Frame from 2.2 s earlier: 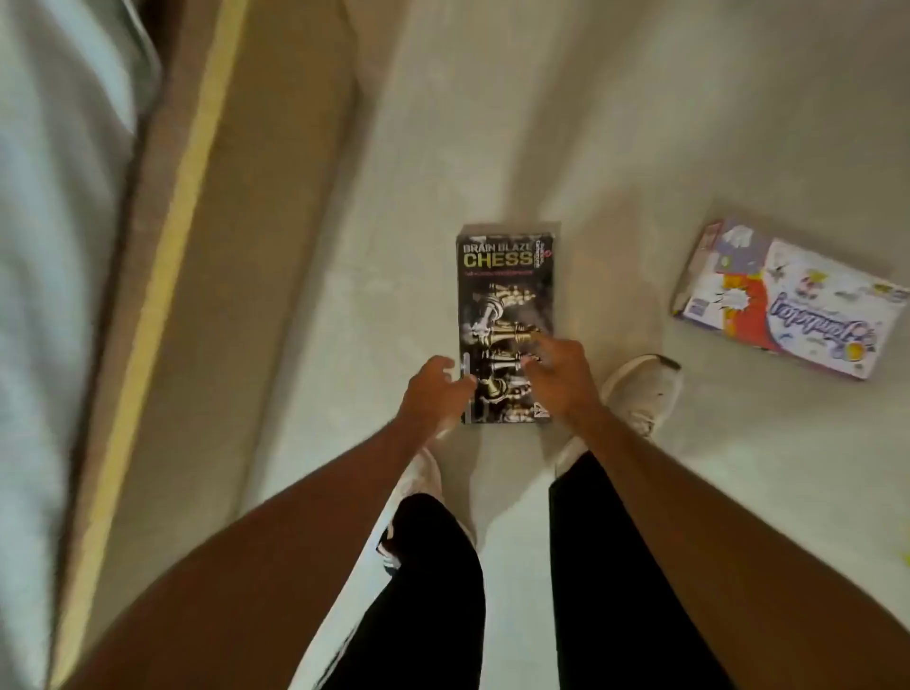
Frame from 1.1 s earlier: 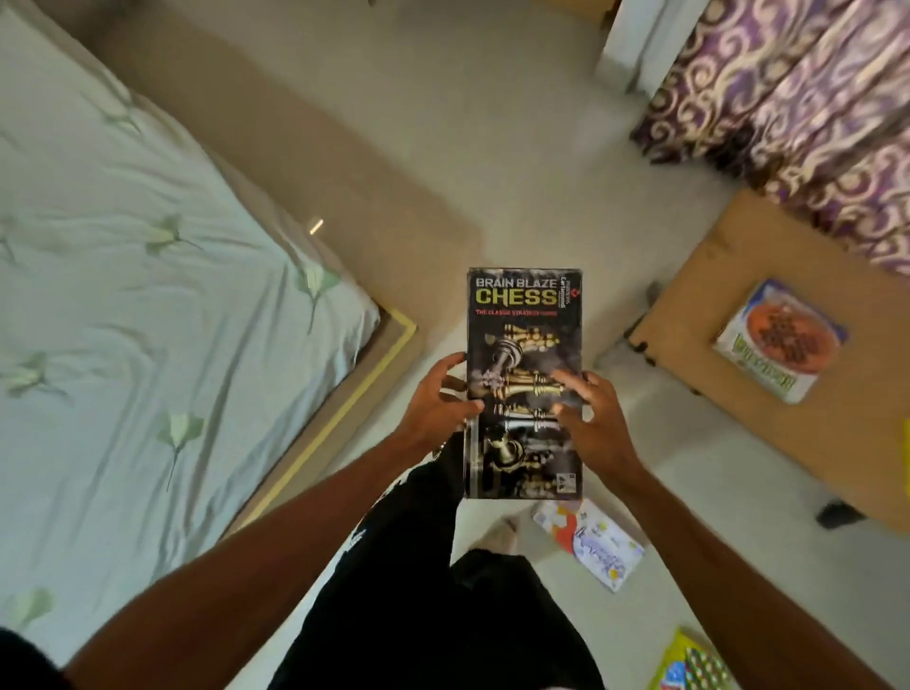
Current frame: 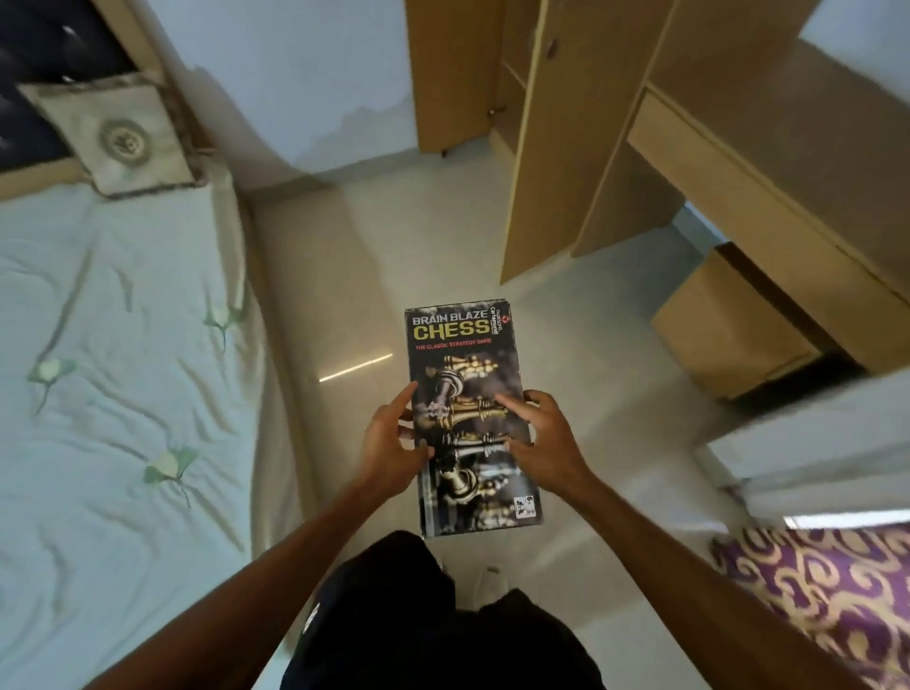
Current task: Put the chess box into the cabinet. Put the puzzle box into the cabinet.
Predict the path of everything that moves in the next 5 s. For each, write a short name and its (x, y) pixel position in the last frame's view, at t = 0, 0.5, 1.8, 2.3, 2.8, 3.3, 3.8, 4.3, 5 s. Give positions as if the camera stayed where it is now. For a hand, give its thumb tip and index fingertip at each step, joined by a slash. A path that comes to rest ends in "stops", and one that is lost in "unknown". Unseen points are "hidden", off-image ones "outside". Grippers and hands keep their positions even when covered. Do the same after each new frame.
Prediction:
black chess box: (471, 415) (367, 169) outside outside outside outside outside hidden hidden
left hand: (432, 446)/(415, 384) (354, 216)/(336, 179) outside outside outside outside outside outside (247, 79)/(233, 84)
right hand: (515, 441)/(500, 395) (412, 214)/(402, 186) outside outside outside outside outside outside (242, 64)/(223, 70)

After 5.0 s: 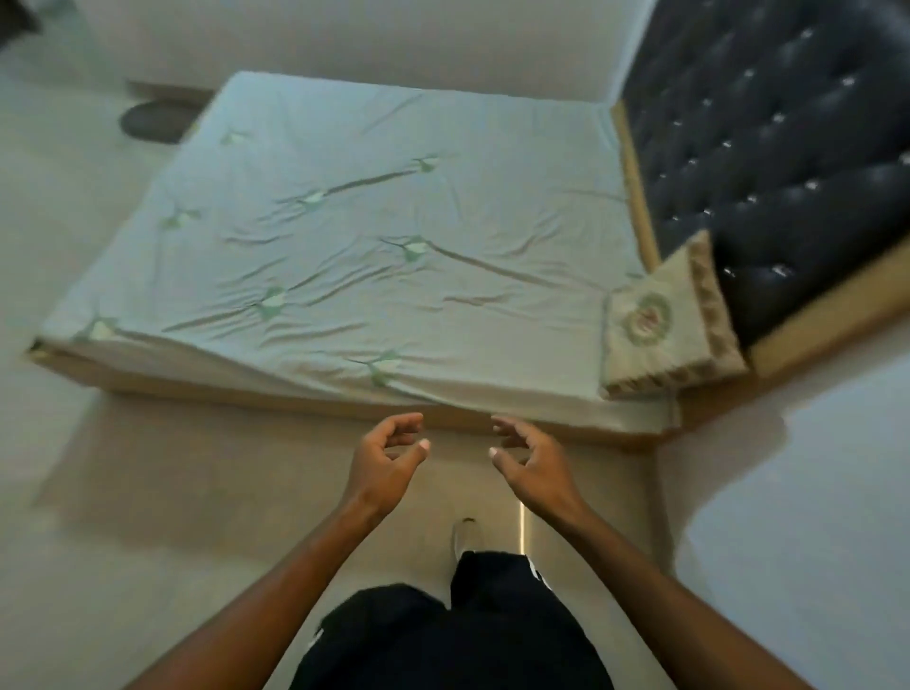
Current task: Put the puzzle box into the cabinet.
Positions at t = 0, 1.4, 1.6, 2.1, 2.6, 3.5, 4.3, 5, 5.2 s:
left hand: (426, 444)/(424, 419) outside outside outside outside outside outside outside outside
right hand: (491, 451)/(492, 419) outside outside outside outside outside outside outside outside

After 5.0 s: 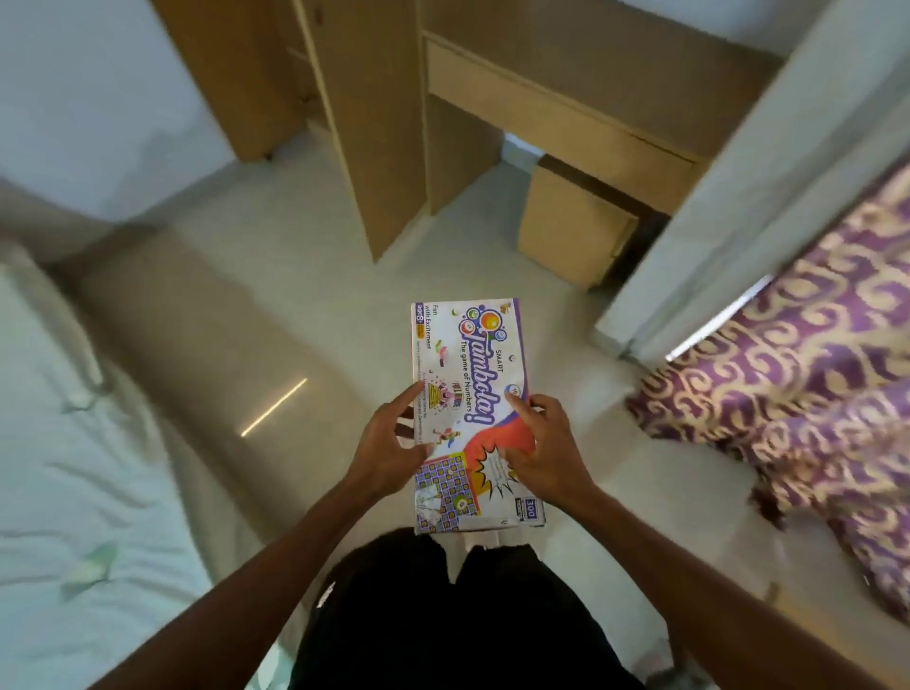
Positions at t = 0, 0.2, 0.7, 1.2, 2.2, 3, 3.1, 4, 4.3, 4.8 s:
white Tambola game box: (473, 414) (400, 350) (217, 221) (145, 124) outside outside outside outside stops
left hand: (435, 445)/(419, 384) (364, 379)/(340, 330) (169, 231)/(139, 194) (96, 116)/(69, 86) outside outside outside outside outside outside
right hand: (505, 444)/(514, 392) (428, 366)/(425, 320) (228, 217)/(223, 181) (153, 111)/(147, 83) outside outside outside outside outside outside

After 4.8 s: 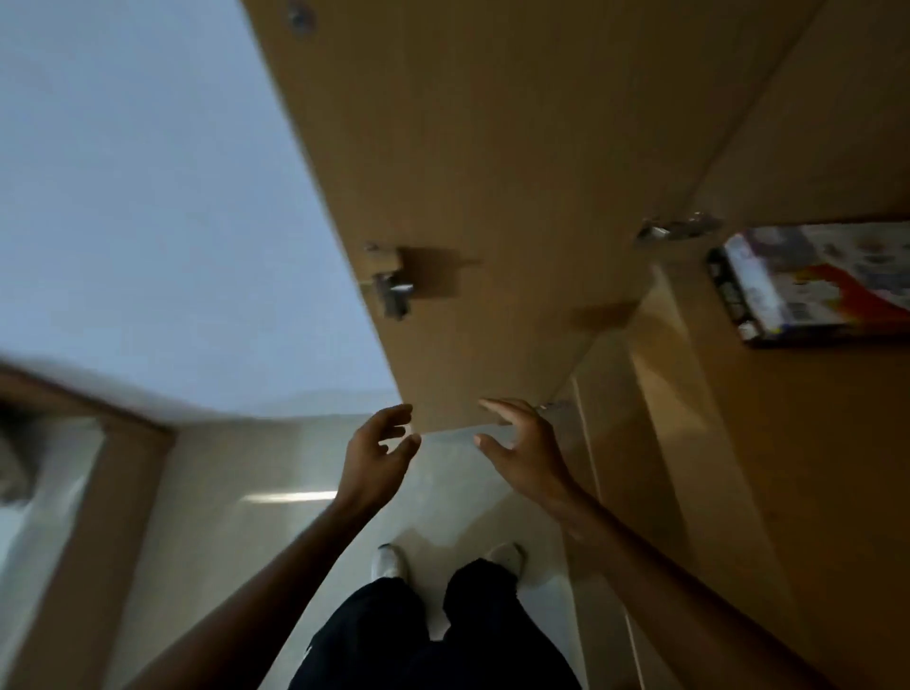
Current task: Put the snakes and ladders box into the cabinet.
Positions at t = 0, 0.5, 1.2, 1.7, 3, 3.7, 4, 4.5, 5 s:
left hand: (415, 440)/(412, 411) outside outside unknown
right hand: (478, 434)/(481, 399) (103, 664)/(100, 612) outside unknown

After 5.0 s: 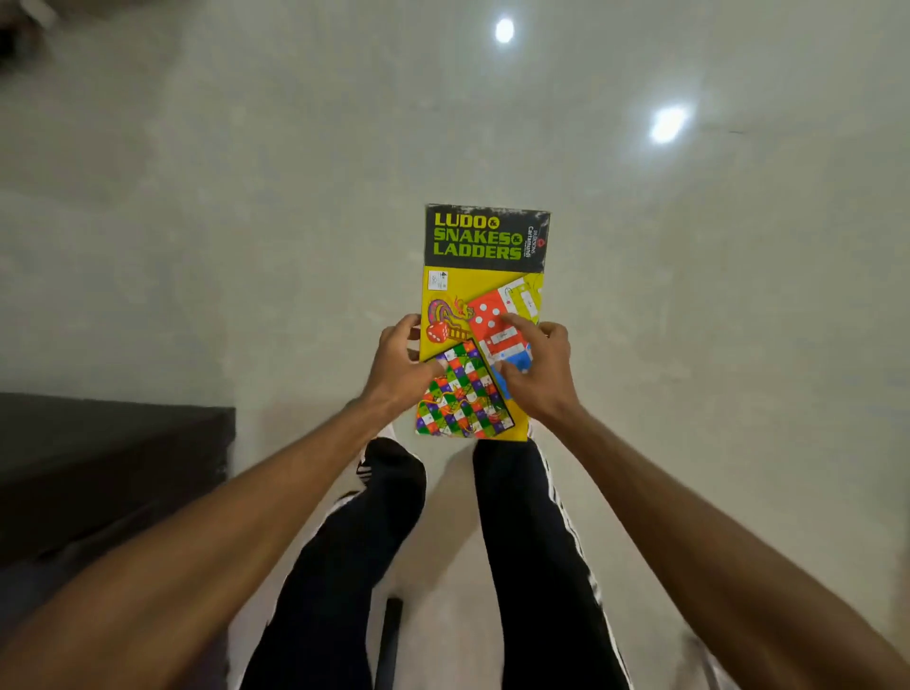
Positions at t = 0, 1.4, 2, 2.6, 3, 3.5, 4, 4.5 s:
yellow Ludo snakes and ladders box: (481, 322) outside outside outside hidden hidden hidden hidden
left hand: (447, 363)/(432, 324) outside outside outside unknown
right hand: (501, 366)/(507, 321) outside outside outside outside outside outside unknown

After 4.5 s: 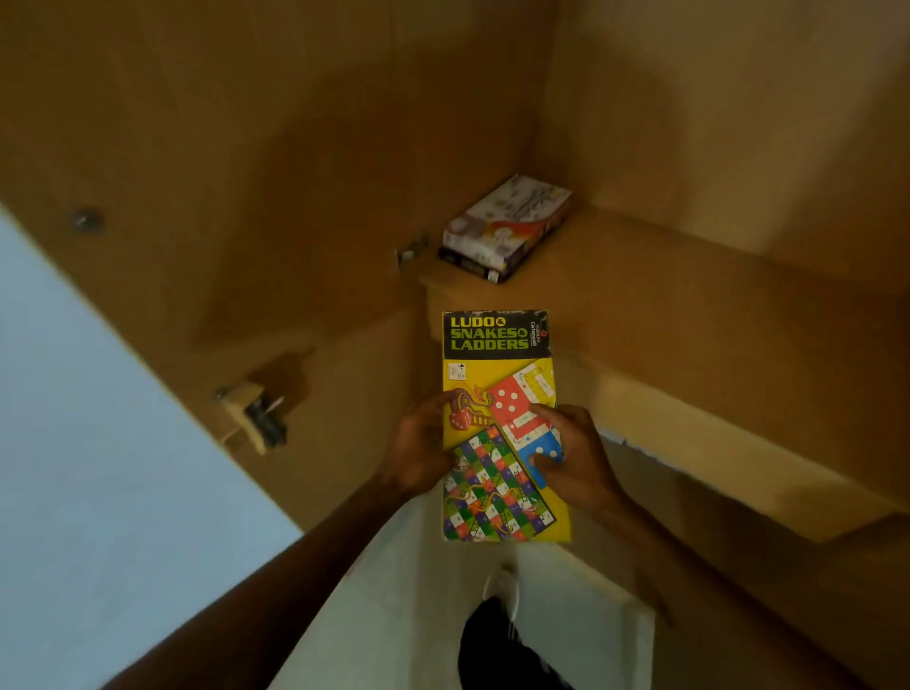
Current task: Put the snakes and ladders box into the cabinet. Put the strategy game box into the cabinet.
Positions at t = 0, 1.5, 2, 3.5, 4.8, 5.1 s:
yellow Ludo snakes and ladders box: (502, 423) (521, 184) (522, 184) hidden hidden hidden
left hand: (460, 462)/(460, 404) (459, 248)/(471, 214) (466, 270)/(458, 252) unknown
right hand: (533, 456)/(534, 409) (505, 247)/(507, 233) (519, 253)/(517, 235) unknown

